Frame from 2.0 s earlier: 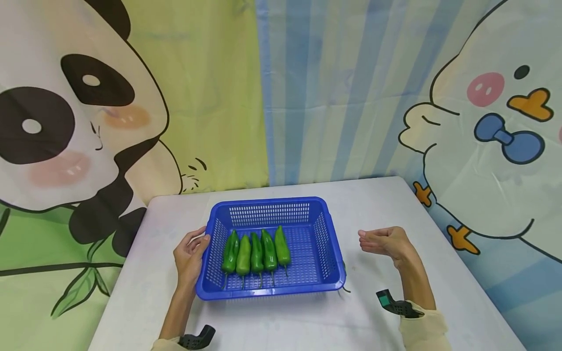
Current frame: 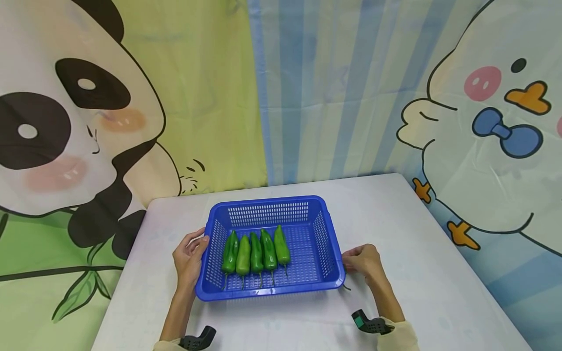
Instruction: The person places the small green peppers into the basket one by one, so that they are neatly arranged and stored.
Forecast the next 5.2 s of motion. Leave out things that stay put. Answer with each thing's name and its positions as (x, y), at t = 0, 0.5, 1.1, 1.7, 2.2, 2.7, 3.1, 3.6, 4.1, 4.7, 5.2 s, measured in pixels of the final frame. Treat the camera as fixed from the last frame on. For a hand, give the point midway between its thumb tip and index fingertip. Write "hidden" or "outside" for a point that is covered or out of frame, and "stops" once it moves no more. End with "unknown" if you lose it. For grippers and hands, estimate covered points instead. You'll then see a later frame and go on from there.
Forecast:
dark green pepper: (343, 265) (342, 255) (347, 250) (350, 242) (351, 237) (350, 235) (347, 232) (343, 233) (336, 233) (325, 231) (315, 232)
right hand: (342, 260) (344, 257) (350, 252) (354, 247) (355, 242) (355, 239) (353, 236) (348, 238) (339, 237) (328, 236) (319, 235)

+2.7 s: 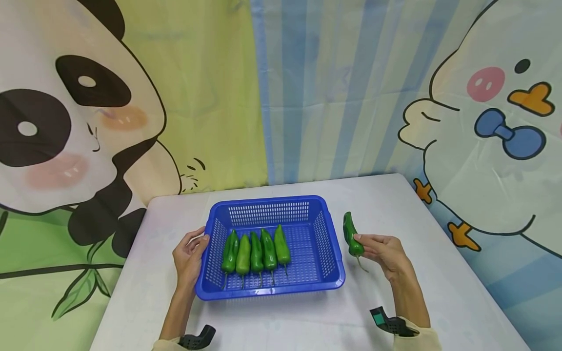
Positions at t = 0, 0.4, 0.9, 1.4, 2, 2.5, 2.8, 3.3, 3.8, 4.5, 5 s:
dark green pepper: (350, 235) (348, 232) (344, 233) (336, 233) (326, 232) (316, 232) (309, 231) (302, 233) (297, 236) (296, 241) (295, 243)
right hand: (355, 239) (353, 236) (348, 238) (340, 238) (329, 236) (319, 236) (313, 236) (305, 236) (299, 239) (296, 244) (296, 246)

